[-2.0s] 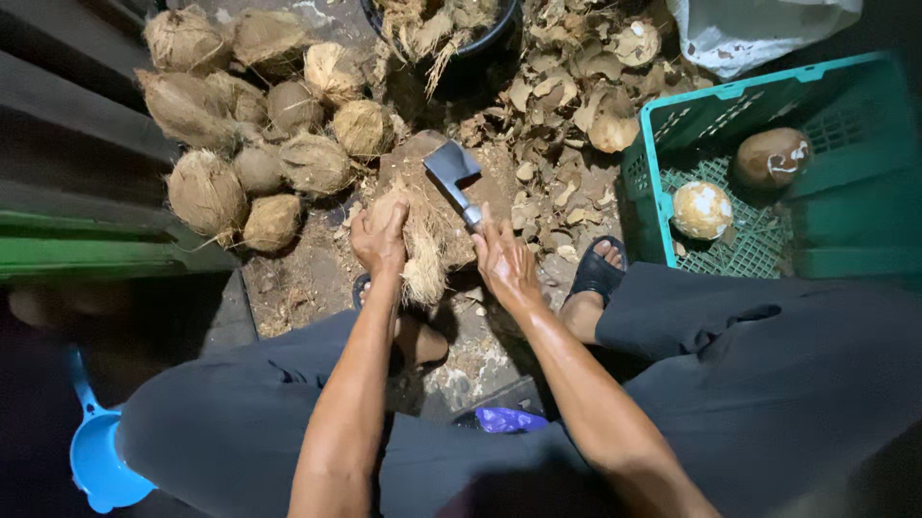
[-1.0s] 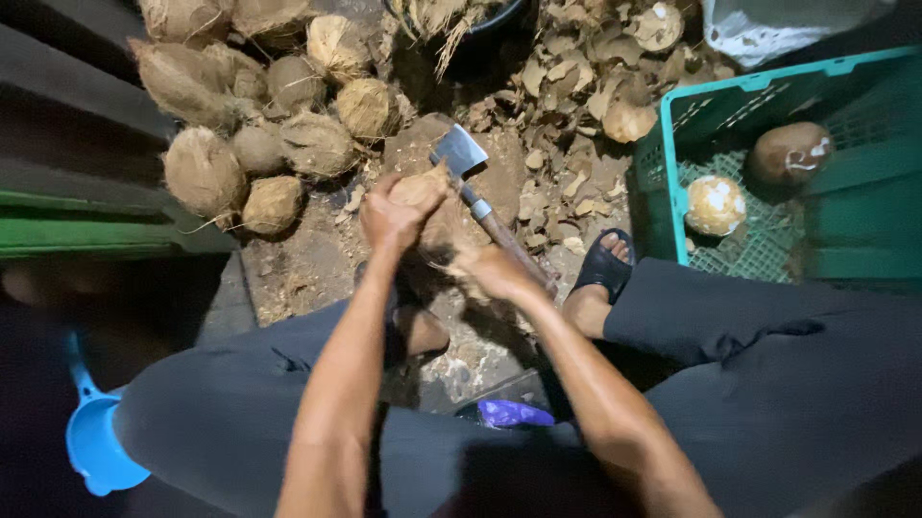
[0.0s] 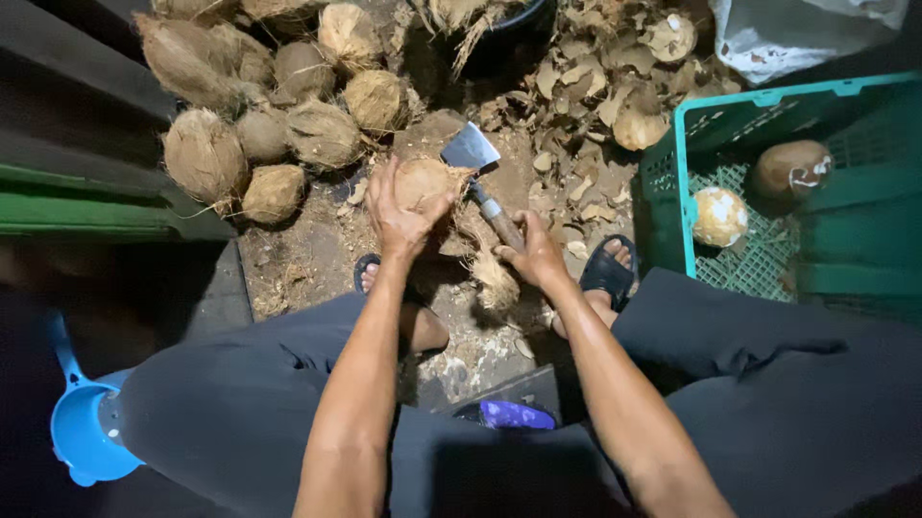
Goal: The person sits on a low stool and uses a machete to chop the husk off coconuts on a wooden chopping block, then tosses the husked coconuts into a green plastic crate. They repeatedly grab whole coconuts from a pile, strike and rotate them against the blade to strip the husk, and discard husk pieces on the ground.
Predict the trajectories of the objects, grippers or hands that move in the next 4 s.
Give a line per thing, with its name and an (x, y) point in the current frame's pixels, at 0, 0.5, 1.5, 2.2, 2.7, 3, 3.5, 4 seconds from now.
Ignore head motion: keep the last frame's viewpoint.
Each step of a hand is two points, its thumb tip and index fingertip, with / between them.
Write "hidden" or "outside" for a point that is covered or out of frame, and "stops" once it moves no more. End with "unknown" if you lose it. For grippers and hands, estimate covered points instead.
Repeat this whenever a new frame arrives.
coconut being peeled: (424, 191) (434, 187) (443, 187) (429, 199) stops
machete with wooden handle: (490, 207) (584, 147) (553, 178) (532, 178) (535, 194) (535, 194) (535, 194) hidden
fibrous strip of coconut husk: (490, 270) (490, 270) (490, 270) (490, 270) (490, 270) (460, 244) (647, 283) (545, 19)
left hand: (450, 194)/(394, 156) (458, 181)/(416, 158) (435, 165)/(419, 159) (411, 175)/(406, 164) (403, 183)/(408, 166) (425, 173)/(405, 169) (435, 182)/(413, 167) (443, 183)/(414, 166)
right hand: (491, 245)/(512, 211) (563, 197)/(566, 180) (533, 230)/(531, 246) (522, 210)/(536, 207) (465, 238)/(492, 210) (461, 244)/(467, 235) (619, 224)/(609, 211) outside

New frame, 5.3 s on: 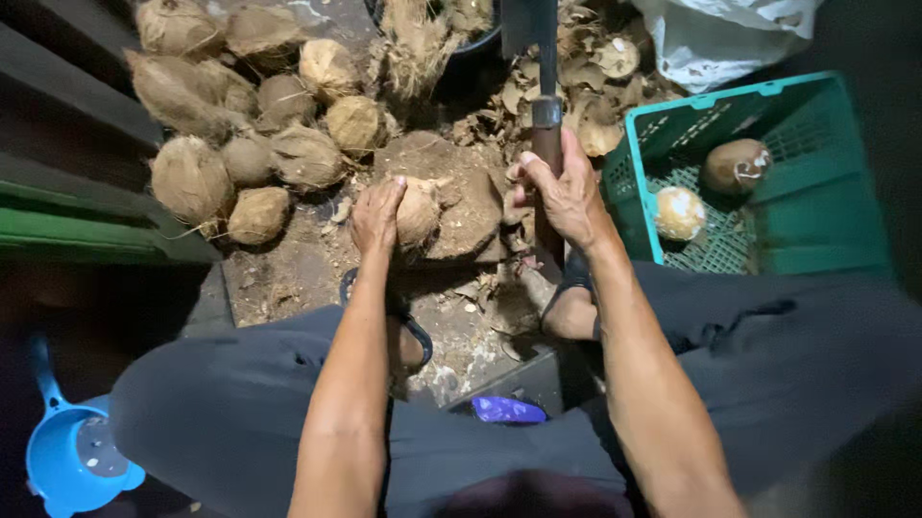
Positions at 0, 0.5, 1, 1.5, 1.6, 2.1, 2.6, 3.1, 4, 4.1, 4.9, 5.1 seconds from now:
machete with wooden handle: (546, 112) (506, 210) (509, 215) (475, 230) (475, 226) (486, 221) (474, 227) (482, 222) (522, 198) (503, 220) (494, 227) (481, 219)
left hand: (402, 183)/(380, 186) (402, 166)/(400, 176) (395, 173)/(390, 183) (397, 176)/(390, 187) (398, 173)/(390, 183) (398, 178)/(394, 190) (401, 180)/(394, 186) stops
right hand: (531, 159)/(539, 141) (505, 233)/(508, 234) (498, 234)/(491, 236) (475, 241)/(480, 243) (474, 247)/(475, 244) (477, 236)/(482, 232) (474, 238)/(483, 255) (474, 239)/(478, 239) (504, 226)/(501, 236) (489, 233)/(486, 239) (478, 239)/(483, 234) (472, 238)/(479, 235)

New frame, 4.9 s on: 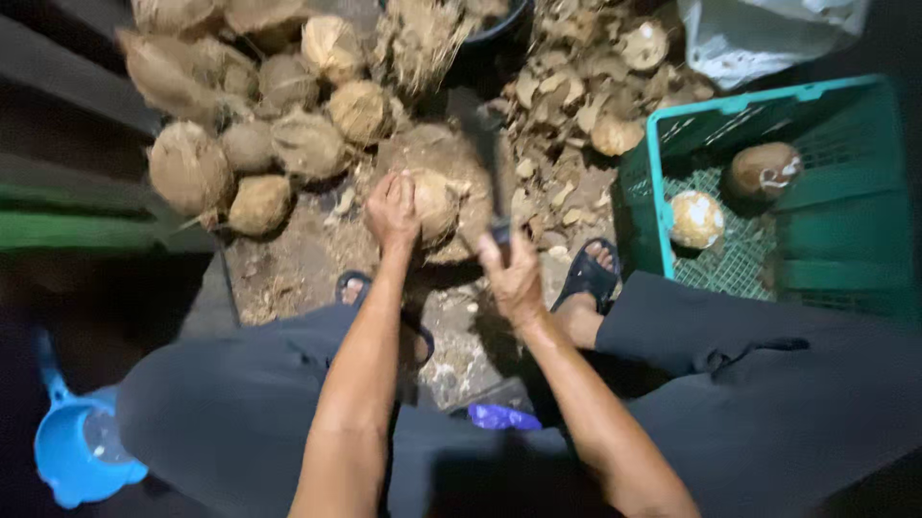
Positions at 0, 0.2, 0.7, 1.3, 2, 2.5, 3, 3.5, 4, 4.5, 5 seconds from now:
machete with wooden handle: (500, 227) (487, 218) (495, 218) (493, 216) (485, 232) (495, 225) (492, 229) (509, 213) (514, 216) (516, 202) (491, 223)
left hand: (408, 174)/(401, 173) (412, 173)/(400, 173) (413, 177)/(400, 175) (408, 174)/(393, 180) (418, 174)/(398, 178) (425, 176)/(383, 182) (407, 161)/(397, 174) (411, 157)/(394, 166) (412, 159)/(392, 166) (424, 170)/(391, 183) (408, 159)/(401, 171)
right hand: (482, 241)/(489, 234) (477, 239)/(484, 235) (489, 238)/(501, 243) (488, 236)/(498, 242) (477, 247)/(484, 255) (481, 240)/(493, 261) (482, 247)/(487, 261) (489, 242)/(495, 258) (494, 236)/(498, 247) (499, 223)/(510, 217) (483, 239)/(489, 240)

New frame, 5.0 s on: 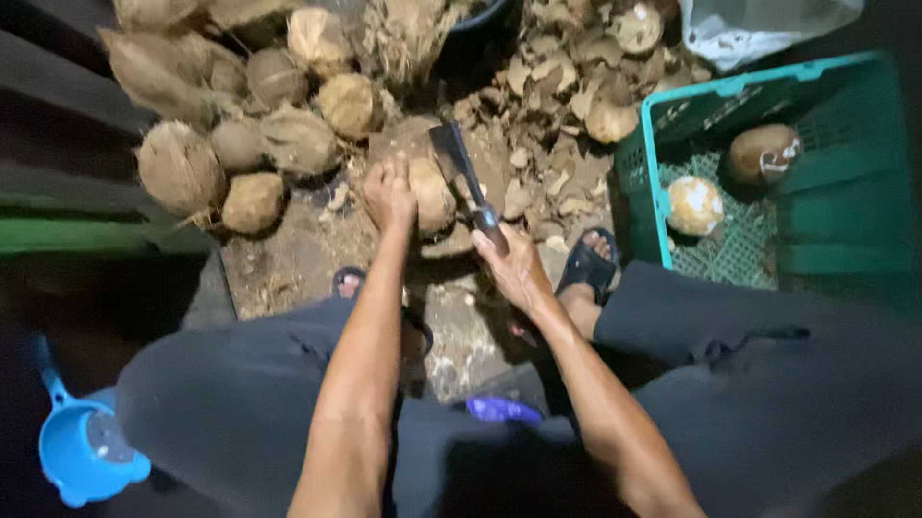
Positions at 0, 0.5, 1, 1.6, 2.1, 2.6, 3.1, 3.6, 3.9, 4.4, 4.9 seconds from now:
machete with wooden handle: (486, 216) (499, 205) (483, 220) (515, 193) (540, 199) (475, 219) (484, 219) (489, 221) (483, 220) (505, 198) (490, 227)
right hand: (477, 232)/(484, 232) (481, 230)/(490, 233) (476, 238)/(493, 247) (494, 224)/(500, 240) (508, 219)/(506, 225) (466, 234)/(477, 238) (476, 237)/(493, 244) (473, 244)/(484, 245) (473, 242)/(481, 248) (482, 229)/(490, 248) (469, 236)/(482, 256)

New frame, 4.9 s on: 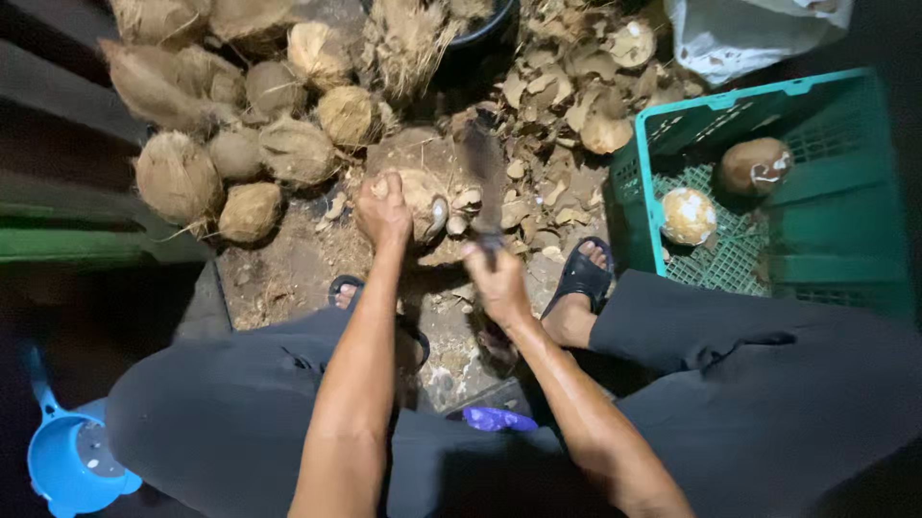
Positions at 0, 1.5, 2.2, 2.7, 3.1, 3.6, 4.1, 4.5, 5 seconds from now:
machete with wooden handle: (487, 237) (485, 231) (510, 221) (481, 226) (483, 230) (484, 231) (475, 234) (490, 233) (484, 234)
left hand: (395, 170)/(377, 176) (400, 162)/(388, 169) (403, 161)/(396, 167) (404, 162)/(393, 168) (404, 159)/(389, 159) (404, 162)/(395, 166) (400, 161)/(396, 172) (396, 174)/(391, 177) (401, 173)/(383, 180)
right hand: (467, 246)/(479, 267) (473, 245)/(486, 244) (486, 240)/(494, 251) (465, 248)/(475, 249) (468, 238)/(476, 237) (471, 245)/(488, 243) (468, 257)/(483, 256) (479, 257)/(499, 267) (471, 260)/(495, 272)

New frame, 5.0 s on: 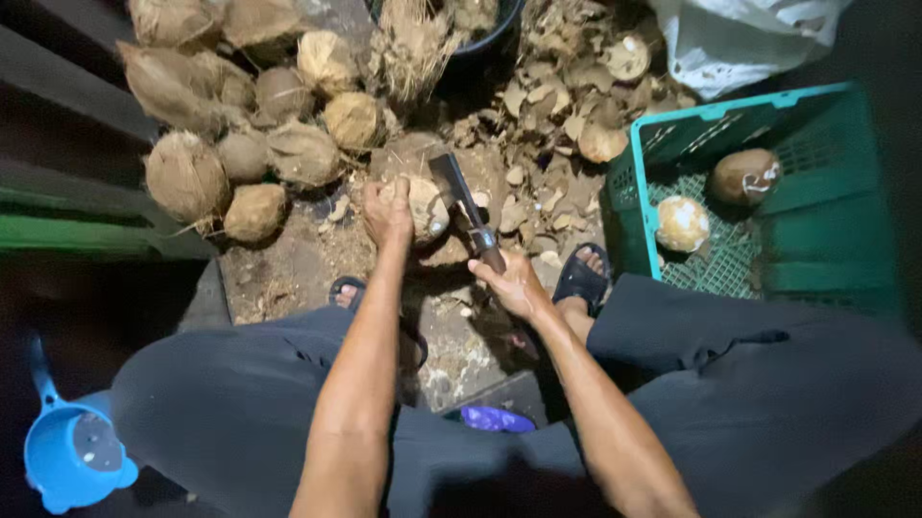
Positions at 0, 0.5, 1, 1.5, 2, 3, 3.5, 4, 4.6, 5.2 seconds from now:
machete with wooden handle: (483, 237) (486, 231) (483, 228) (489, 221) (483, 237) (482, 236) (486, 229) (494, 218) (495, 219) (495, 229)
right hand: (470, 262)/(493, 275) (472, 252)/(486, 264) (471, 252)/(483, 260) (475, 247)/(487, 259) (469, 261)/(484, 269) (469, 250)/(485, 272) (470, 252)/(483, 272) (479, 248)/(488, 262) (483, 249)/(496, 253) (475, 247)/(476, 260)

